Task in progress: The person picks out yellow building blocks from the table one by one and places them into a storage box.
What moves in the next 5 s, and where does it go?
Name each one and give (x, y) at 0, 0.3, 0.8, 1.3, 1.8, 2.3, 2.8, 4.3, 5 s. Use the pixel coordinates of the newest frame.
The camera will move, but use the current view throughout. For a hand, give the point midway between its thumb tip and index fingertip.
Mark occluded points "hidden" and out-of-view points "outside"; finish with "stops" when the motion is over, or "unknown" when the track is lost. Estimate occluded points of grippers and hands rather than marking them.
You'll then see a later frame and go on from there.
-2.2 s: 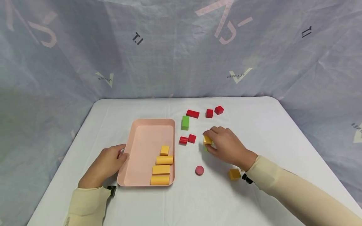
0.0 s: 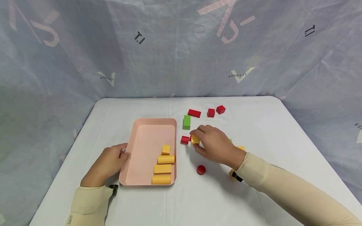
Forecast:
yellow cube block: (195, 140) (192, 141) (188, 142) (185, 143) (182, 144) (178, 146) (175, 149) (165, 161) (165, 163)
right hand: (193, 142) (190, 142) (186, 144) (183, 145) (180, 146) (175, 148) (174, 151) (164, 162) (164, 164)

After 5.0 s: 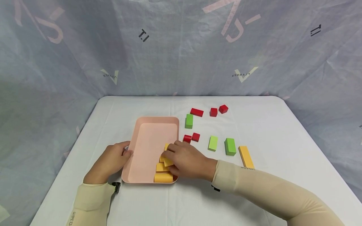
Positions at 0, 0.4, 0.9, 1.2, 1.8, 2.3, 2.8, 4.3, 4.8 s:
right hand: (166, 163) (166, 165) (167, 165) (170, 164) (174, 168) (177, 167) (180, 169) (194, 172) (196, 173)

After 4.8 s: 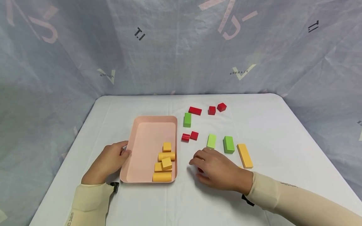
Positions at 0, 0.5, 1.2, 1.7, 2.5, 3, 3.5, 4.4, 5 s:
right hand: (194, 172) (198, 173) (201, 174) (203, 173) (214, 173) (220, 174) (227, 175) (232, 175) (232, 176)

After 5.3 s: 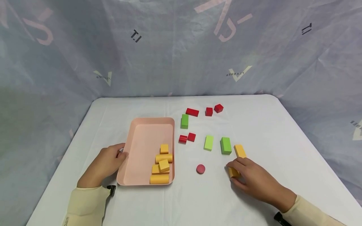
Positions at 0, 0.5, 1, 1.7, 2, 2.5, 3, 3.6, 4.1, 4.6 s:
yellow cube block: (234, 173) (234, 174) (235, 174) (232, 172) (229, 169) (220, 165) (213, 164) (205, 164) (197, 161) (193, 160)
right hand: (230, 176) (231, 176) (231, 176) (228, 173) (224, 171) (217, 166) (208, 165) (201, 167) (193, 164) (189, 162)

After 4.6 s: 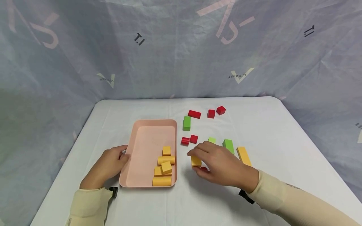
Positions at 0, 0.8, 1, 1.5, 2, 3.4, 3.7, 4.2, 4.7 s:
yellow cube block: (196, 161) (187, 161) (185, 160) (175, 163) (171, 164) (156, 165) (152, 166) (151, 165) (150, 163)
right hand: (192, 164) (183, 163) (181, 163) (171, 165) (168, 166) (152, 167) (149, 167) (148, 165) (147, 163)

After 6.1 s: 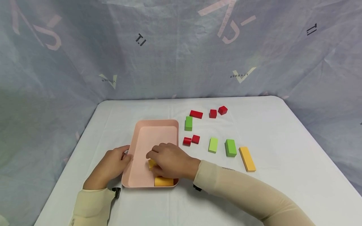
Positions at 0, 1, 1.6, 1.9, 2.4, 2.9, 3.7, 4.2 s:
right hand: (151, 164) (161, 163) (173, 164) (175, 165) (185, 164) (194, 163) (211, 161) (216, 162)

